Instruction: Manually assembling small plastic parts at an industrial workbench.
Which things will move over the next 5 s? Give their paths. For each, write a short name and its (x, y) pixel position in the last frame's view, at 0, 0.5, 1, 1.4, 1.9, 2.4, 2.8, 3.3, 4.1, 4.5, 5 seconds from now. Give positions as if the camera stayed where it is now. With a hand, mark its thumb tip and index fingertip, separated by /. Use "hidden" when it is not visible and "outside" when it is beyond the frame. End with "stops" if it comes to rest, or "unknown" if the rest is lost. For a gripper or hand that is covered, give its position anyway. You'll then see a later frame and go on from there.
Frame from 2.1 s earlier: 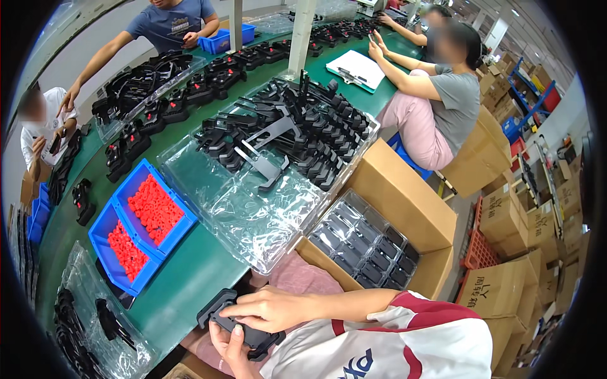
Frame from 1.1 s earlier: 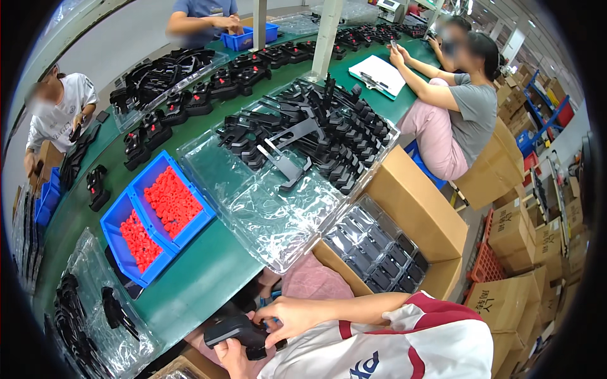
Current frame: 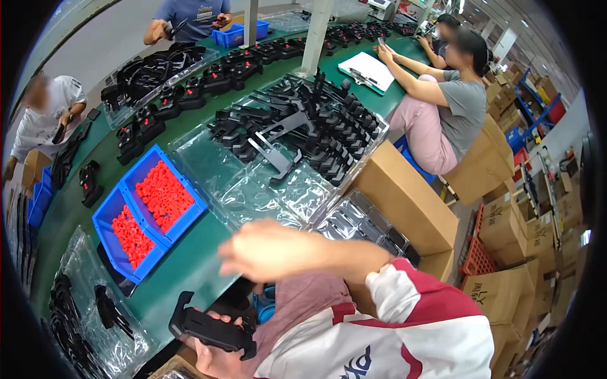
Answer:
black phone holder with red button: (214, 329) (219, 314) (223, 315) (204, 341) (206, 329) (198, 332) (126, 311) (111, 162) stops
left hand: (212, 342)/(202, 309) (254, 334)/(201, 318) (253, 330)/(209, 321) (231, 348)/(191, 341) (229, 341)/(189, 331) (206, 348)/(177, 330) (170, 374)/(161, 348) (187, 378)/(195, 354) outside outside outside
right hand: (243, 278)/(245, 269) (228, 318)/(225, 312) (222, 320)/(228, 314) (204, 340)/(207, 333) (235, 334)/(223, 322) (233, 335)/(221, 324) (149, 312)/(136, 299) (125, 221)/(125, 212) (122, 217)/(123, 213) (124, 214)/(122, 210) (115, 224)/(112, 221)

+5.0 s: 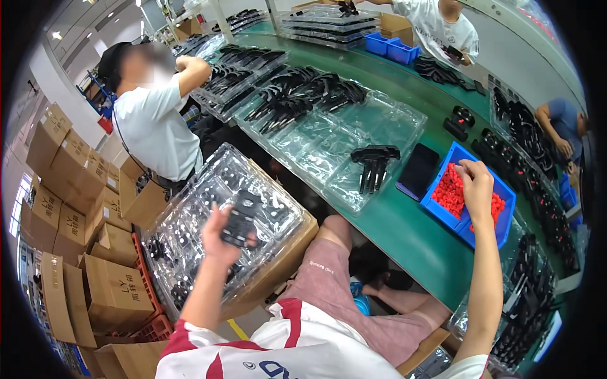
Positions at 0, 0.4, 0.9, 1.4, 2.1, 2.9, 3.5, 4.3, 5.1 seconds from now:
black plastic holder housing: (241, 218) (399, 256) (406, 276) (389, 272) (388, 268) (325, 231) (355, 241) (399, 261) (394, 242)
red plastic button: (459, 169) (413, 246) (401, 254) (391, 260) (389, 255) (329, 221) (361, 229) (399, 246) (385, 223)
small red plastic gear: hidden hidden hidden hidden hidden (328, 237) (357, 247) (393, 264) (386, 242)
black T-shaped clamp arm: (376, 155) (376, 155) (376, 155) (376, 155) (376, 155) (376, 155) (367, 206) (404, 230) (384, 204)
thin black stick tool: hidden hidden (438, 261) hidden hidden hidden (399, 219) (439, 315) (409, 325)
left hand: (224, 212)/(233, 206) (389, 247)/(402, 238) (398, 268)/(411, 257) (380, 263)/(396, 244) (380, 265)/(399, 243) (324, 231)/(339, 211) (355, 239)/(367, 221) (398, 255)/(404, 246) (389, 236)/(392, 226)
right hand: (462, 172)/(462, 167) (422, 252)/(422, 246) (416, 263)/(425, 257) (486, 234)/(485, 228) (389, 270)/(393, 263) (381, 171)/(381, 161) (390, 211)/(392, 198) (440, 300)/(419, 306) (401, 309)/(388, 315)

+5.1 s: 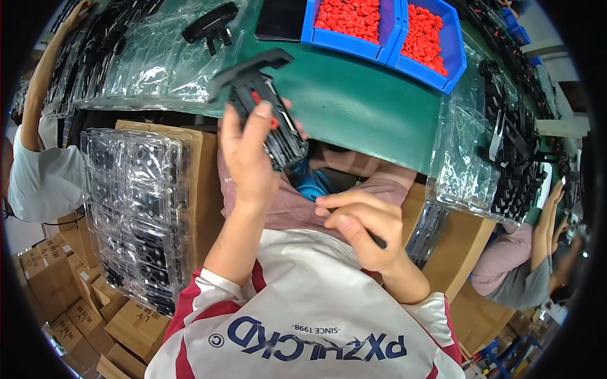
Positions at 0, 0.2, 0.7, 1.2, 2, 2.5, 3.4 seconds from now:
black plastic holder housing: (271, 123) (274, 124) (281, 131) (298, 136) (342, 144) (346, 149) (323, 83)
red plastic button: (256, 98) (263, 96) (270, 103) (290, 108) (348, 114) hidden hidden
small red plastic gear: (273, 123) (277, 125) (286, 131) (308, 135) (341, 142) (346, 149) hidden
black T-shaped clamp arm: (249, 72) (260, 66) (266, 77) (285, 85) (317, 78) (323, 85) (290, 27)
thin black stick tool: (370, 233) (378, 233) (361, 226) (381, 204) (391, 225) (388, 237) (432, 218)
left hand: (271, 112)/(272, 95) (266, 110)/(269, 91) (276, 116)/(274, 100) (289, 121)/(289, 103) (345, 125)/(357, 122) (355, 130)/(361, 123) (329, 77)/(330, 52)
right hand: (346, 216)/(333, 225) (347, 214)/(332, 216) (333, 201)/(325, 201) (339, 194)/(334, 190) (378, 219)/(370, 220) (376, 233)/(368, 232) (425, 204)/(411, 198)

